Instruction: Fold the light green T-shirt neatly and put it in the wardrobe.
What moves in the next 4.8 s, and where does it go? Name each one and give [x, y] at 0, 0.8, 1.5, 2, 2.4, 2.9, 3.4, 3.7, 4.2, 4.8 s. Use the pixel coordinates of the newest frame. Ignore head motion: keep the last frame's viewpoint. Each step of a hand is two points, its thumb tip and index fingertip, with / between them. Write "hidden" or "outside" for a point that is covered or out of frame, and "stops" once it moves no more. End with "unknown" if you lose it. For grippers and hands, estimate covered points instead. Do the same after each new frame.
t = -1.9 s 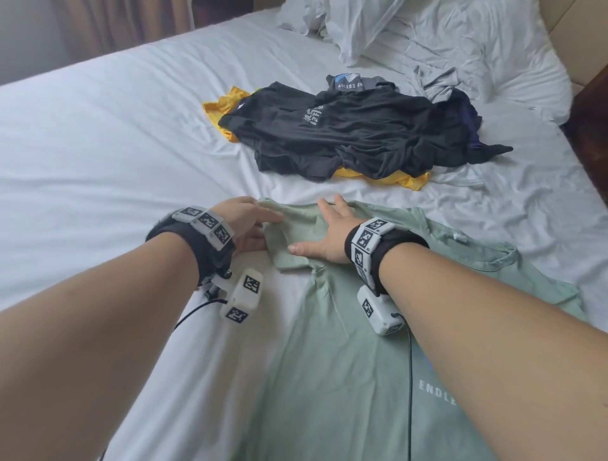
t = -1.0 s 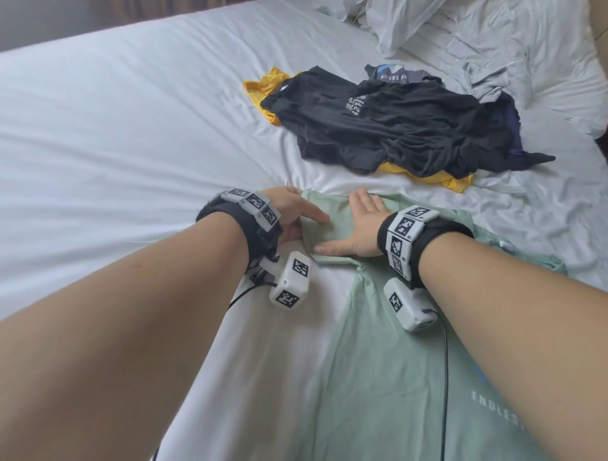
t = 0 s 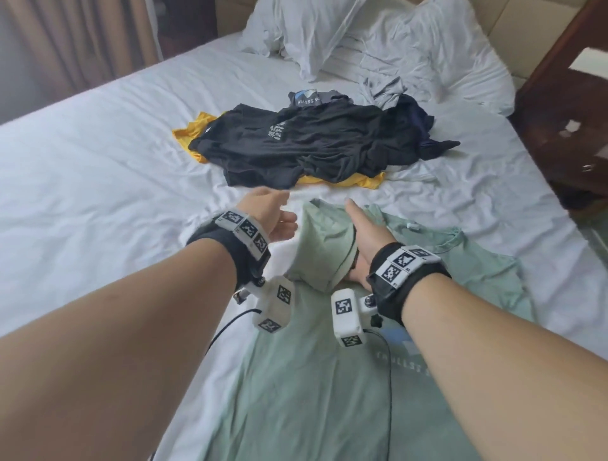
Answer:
light green T-shirt: [366, 366] [372, 369] [408, 417] [407, 441] [405, 437] [413, 454] outside outside outside hidden
left hand: [289, 203]/[287, 206] [296, 259]/[280, 257] [255, 305]/[250, 307] [251, 450]/[200, 428] [258, 437]/[202, 412] outside outside outside outside unknown
right hand: [339, 201]/[334, 232] [294, 290]/[312, 229] [506, 317]/[506, 306] outside outside outside outside outside unknown

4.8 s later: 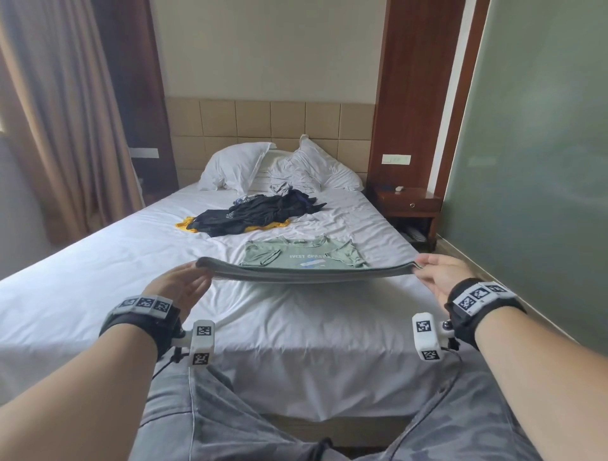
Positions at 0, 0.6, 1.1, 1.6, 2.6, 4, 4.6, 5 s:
light green T-shirt: [306, 264] [307, 259] [305, 260] [302, 267] [302, 259] [303, 241] [316, 239] [315, 298]
left hand: [206, 269]/[206, 261] [212, 240]/[212, 242] [232, 225]/[233, 228] [242, 226]/[244, 227] [259, 263]/[264, 252] [253, 240]/[255, 241] [245, 190]/[242, 194] [250, 244]/[246, 252]
right hand: [418, 277]/[416, 261] [414, 243]/[412, 244] [382, 227]/[381, 224] [363, 233]/[363, 231] [350, 253]/[346, 255] [352, 242]/[356, 248] [385, 200]/[390, 199] [376, 249]/[380, 250]

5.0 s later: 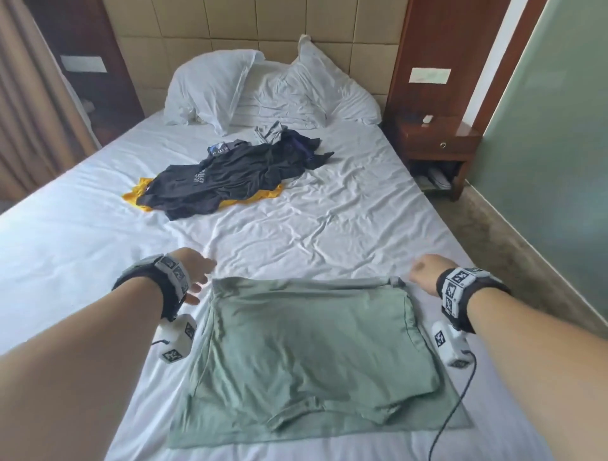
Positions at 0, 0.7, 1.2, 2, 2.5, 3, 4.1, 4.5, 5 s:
light green T-shirt: [315, 354] [311, 348] [322, 348] [308, 348] [304, 349] [309, 350] [258, 337] [252, 350] [256, 354]
left hand: [214, 267]/[209, 280] [211, 277]/[210, 280] [240, 272]/[240, 265] [340, 305]/[320, 299] [329, 298]/[315, 298] [342, 304]/[326, 300] [223, 339]/[217, 351] [214, 374]/[205, 383] [217, 358]/[191, 370]
right hand: [414, 276]/[422, 284] [400, 271]/[405, 279] [403, 323]/[425, 343] [412, 359]/[428, 367] [411, 360]/[426, 367] [409, 365]/[427, 369] [212, 353]/[222, 329] [265, 359]/[266, 333] [260, 292]/[266, 297]

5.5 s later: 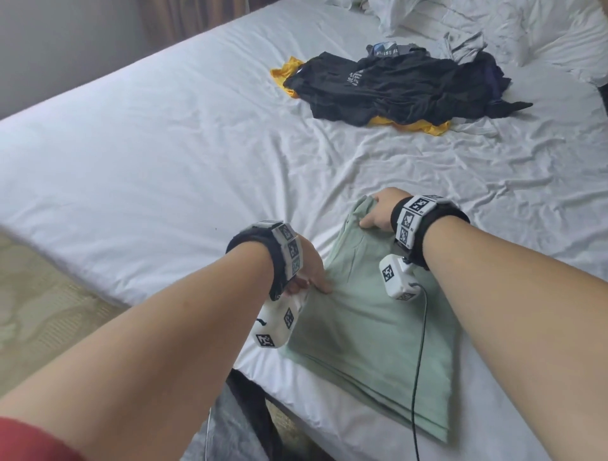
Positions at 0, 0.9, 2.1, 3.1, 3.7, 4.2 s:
light green T-shirt: [375, 314] [510, 324] [463, 340] [471, 353] [453, 353] outside
left hand: [325, 290]/[308, 283] [413, 290]/[405, 260] [387, 282]/[370, 302] [384, 286]/[362, 293] [406, 268]/[394, 263] [597, 160]/[572, 170]
right hand: [359, 224]/[371, 213] outside [569, 378]/[598, 414] [599, 390]/[607, 401] [538, 324]/[545, 339] outside

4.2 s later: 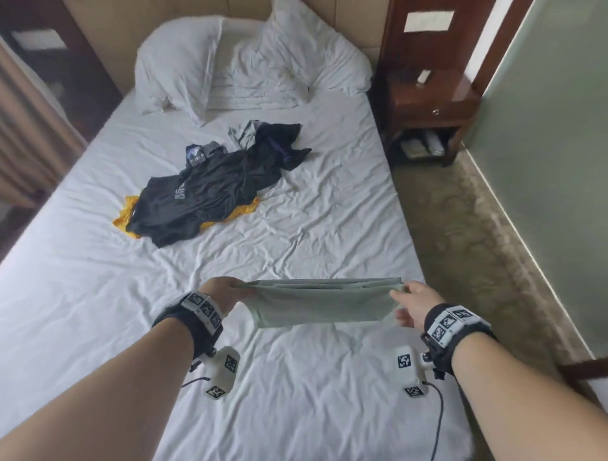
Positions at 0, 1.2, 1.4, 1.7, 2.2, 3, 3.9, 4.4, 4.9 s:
light green T-shirt: [321, 300] outside outside hidden hidden hidden hidden hidden hidden
left hand: [251, 288]/[248, 292] outside outside unknown
right hand: [392, 293]/[394, 296] outside unknown

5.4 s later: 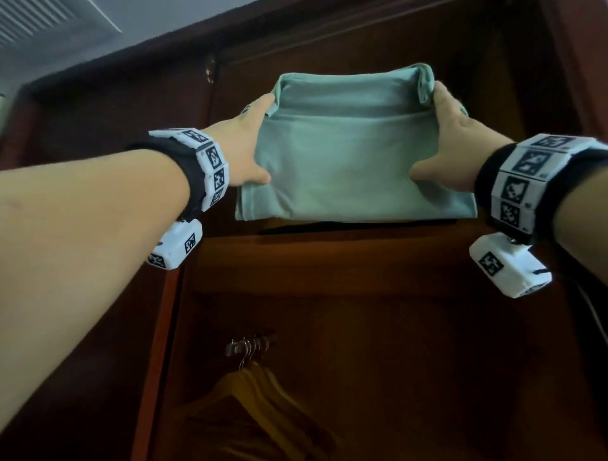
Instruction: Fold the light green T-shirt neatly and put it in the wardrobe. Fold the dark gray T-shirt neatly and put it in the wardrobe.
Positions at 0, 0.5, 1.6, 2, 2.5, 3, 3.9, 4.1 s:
light green T-shirt: [350, 150] [337, 164] [352, 220] [354, 219] [355, 219] [357, 219] hidden hidden
left hand: [268, 179]/[269, 97] [271, 188]/[269, 123] [286, 218]/[283, 217] [277, 226]/[278, 228] [268, 220]/[274, 214] [305, 206]/[306, 192] unknown
right hand: [417, 168]/[438, 78] [394, 167]/[406, 93] [440, 206]/[436, 210] [447, 214]/[441, 213] [472, 207]/[457, 202] [496, 203]/[492, 179] unknown

